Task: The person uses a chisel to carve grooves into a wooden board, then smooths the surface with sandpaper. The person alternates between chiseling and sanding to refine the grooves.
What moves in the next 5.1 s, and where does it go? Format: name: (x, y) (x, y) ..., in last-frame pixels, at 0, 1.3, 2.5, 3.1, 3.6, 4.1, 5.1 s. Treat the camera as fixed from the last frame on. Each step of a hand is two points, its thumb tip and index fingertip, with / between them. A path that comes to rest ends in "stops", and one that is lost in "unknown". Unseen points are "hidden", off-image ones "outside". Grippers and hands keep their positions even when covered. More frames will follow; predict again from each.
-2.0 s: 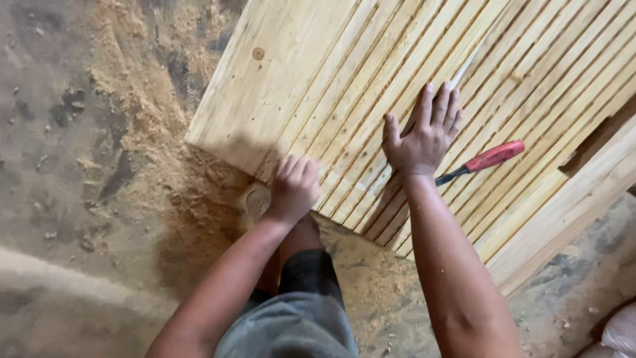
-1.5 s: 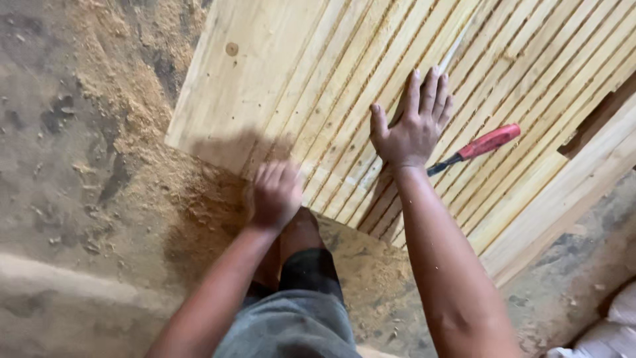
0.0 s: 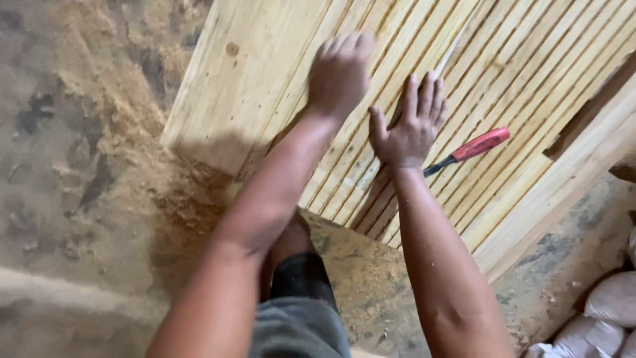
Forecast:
left hand: (359, 56)/(364, 45) (318, 125)/(320, 112) unknown
right hand: (373, 106)/(416, 76) (368, 106)/(410, 75) (366, 103)/(410, 72) (365, 102)/(409, 69) (366, 104)/(408, 72) (368, 106)/(411, 74) (362, 104)/(397, 79)

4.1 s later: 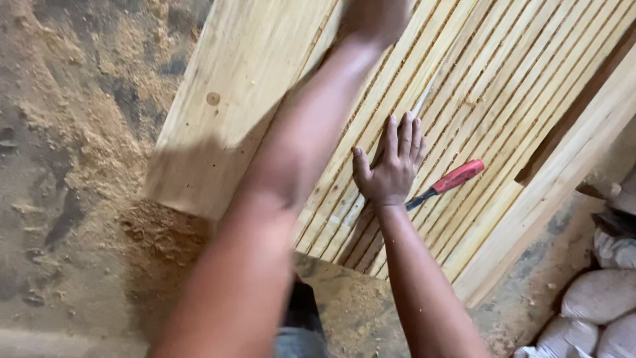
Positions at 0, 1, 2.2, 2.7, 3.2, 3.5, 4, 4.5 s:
folded reddish-brown sandpaper: hidden (310, 170) hidden (377, 43) (350, 66) (344, 60) outside (342, 17)
right hand: (355, 149)/(392, 119) (348, 146)/(379, 121) (346, 145)/(380, 120) (348, 159)/(384, 132) (344, 91)/(359, 103) (337, 77)/(330, 90) (364, 4)/(353, 16) (338, 27)/(330, 37)

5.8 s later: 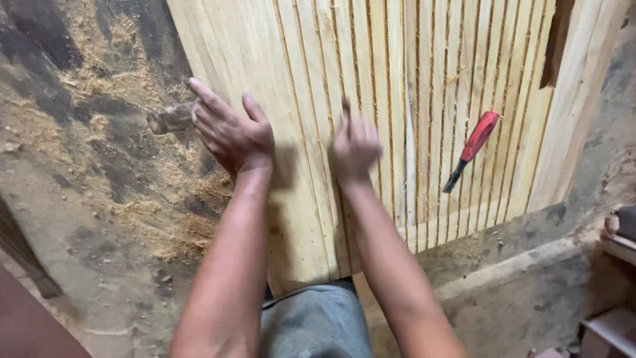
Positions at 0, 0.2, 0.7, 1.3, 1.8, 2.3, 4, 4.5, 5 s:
red-handled chisel: (471, 149) (471, 149) (471, 149) (471, 149) (471, 149) (471, 149) (471, 149) (471, 149) (493, 150)
folded reddish-brown sandpaper: (346, 109) (351, 153) (358, 128) (348, 113) (356, 186) (343, 157) hidden (370, 209) (357, 189)
left hand: (241, 91)/(186, 80) (245, 91)/(191, 82) (246, 91)/(194, 83) (241, 93)/(191, 88) (244, 90)/(193, 78) (235, 89)/(181, 79) (239, 91)/(185, 80) (244, 89)/(191, 74) (250, 97)/(203, 76)
right hand: (347, 123)/(345, 128) (351, 157)/(351, 161) (358, 154)/(360, 156) (351, 136)/(349, 138) (357, 184)/(358, 190) (342, 149)/(341, 148) (337, 37)/(338, 37) (365, 209)/(366, 211) (479, 158)/(488, 149)

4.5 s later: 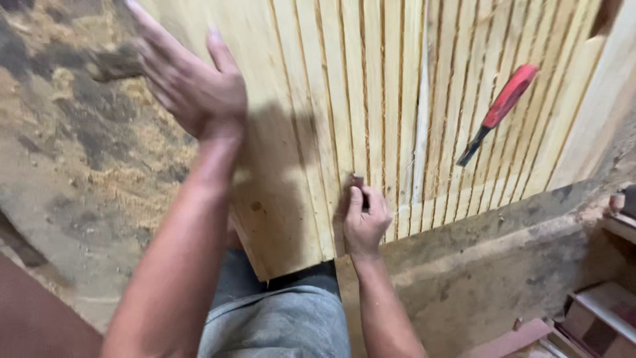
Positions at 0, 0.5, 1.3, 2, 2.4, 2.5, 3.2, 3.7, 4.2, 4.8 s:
red-handled chisel: (496, 113) (503, 116) (460, 26) outside outside outside (429, 35) outside outside (423, 11)
folded reddish-brown sandpaper: (360, 189) (346, 162) stops
left hand: (205, 42)/(125, 22) (214, 53)/(145, 23) (323, 34)/outside (358, 10)/(366, 10) (360, 10)/(367, 17) (361, 9)/(368, 17) (352, 3)/(358, 22) (348, 8)/(359, 10) (351, 15)/(357, 10) (347, 8)/(354, 7)
right hand: (354, 191)/(356, 192) (488, 132)/(500, 122) (498, 17)/(449, 17) outside outside outside/(418, 1) (464, 40)/(412, 26) outside/(401, 2) outside (450, 16)/(409, 3)

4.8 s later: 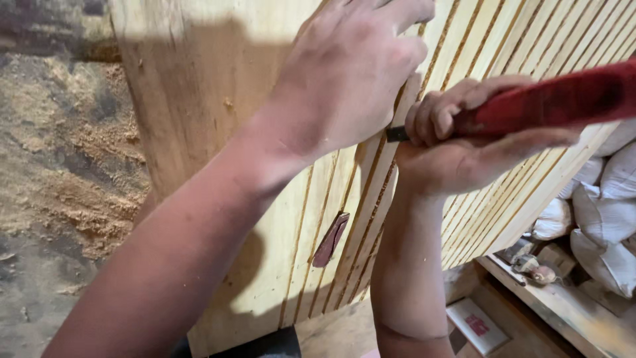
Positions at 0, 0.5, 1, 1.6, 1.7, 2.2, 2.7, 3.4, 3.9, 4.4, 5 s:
red-handled chisel: (507, 111) (519, 75) (524, 99) (520, 134) (518, 147) (517, 111) (508, 99) (481, 194) (427, 294) (359, 304) (350, 248)
left hand: (392, 62)/(402, 63) (385, 64)/(391, 68) (385, 55)/(406, 52) (381, 49)/(398, 55) (382, 43)/(396, 55) (385, 43)/(392, 62) (390, 52)/(396, 48) (372, 45)/(388, 60) (363, 247)/(365, 240) (379, 271)/(372, 262) (360, 252)/(356, 216)
right hand: (572, 159)/(490, 92) (592, 123)/(488, 64) (588, 150)/(493, 82) (571, 188)/(483, 119) (556, 203)/(477, 136) (565, 168)/(489, 105) (598, 157)/(483, 86) (504, 241)/(445, 184) (449, 326)/(444, 291) (348, 324)/(344, 287) (348, 275)/(350, 243)

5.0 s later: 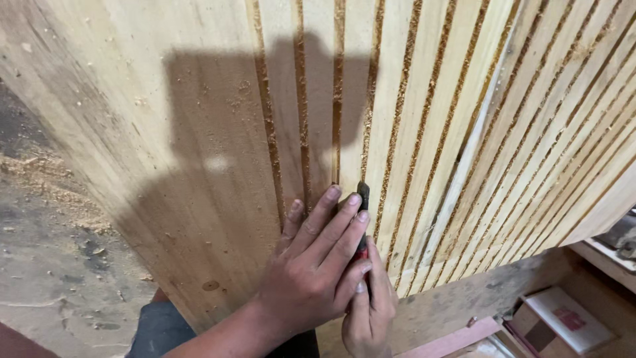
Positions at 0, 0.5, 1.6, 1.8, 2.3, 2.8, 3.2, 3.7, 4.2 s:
red-handled chisel: (363, 251) (362, 198) (368, 187) (370, 188) (370, 175) (367, 180) (367, 177) (372, 170) (368, 183)
left hand: (365, 258)/(362, 216) (366, 263)/(363, 210) (366, 257)/(368, 200) (366, 256)/(369, 199) (368, 249)/(369, 192) (366, 255)/(369, 193) (367, 252)/(367, 189) stops
right hand: (365, 279)/(372, 242) (356, 267)/(363, 237) (360, 258)/(367, 230) (360, 256)/(368, 228) (355, 251)/(365, 223) (353, 251)/(366, 222) (362, 251)/(366, 223) (363, 250)/(363, 222) (368, 250)/(364, 222)

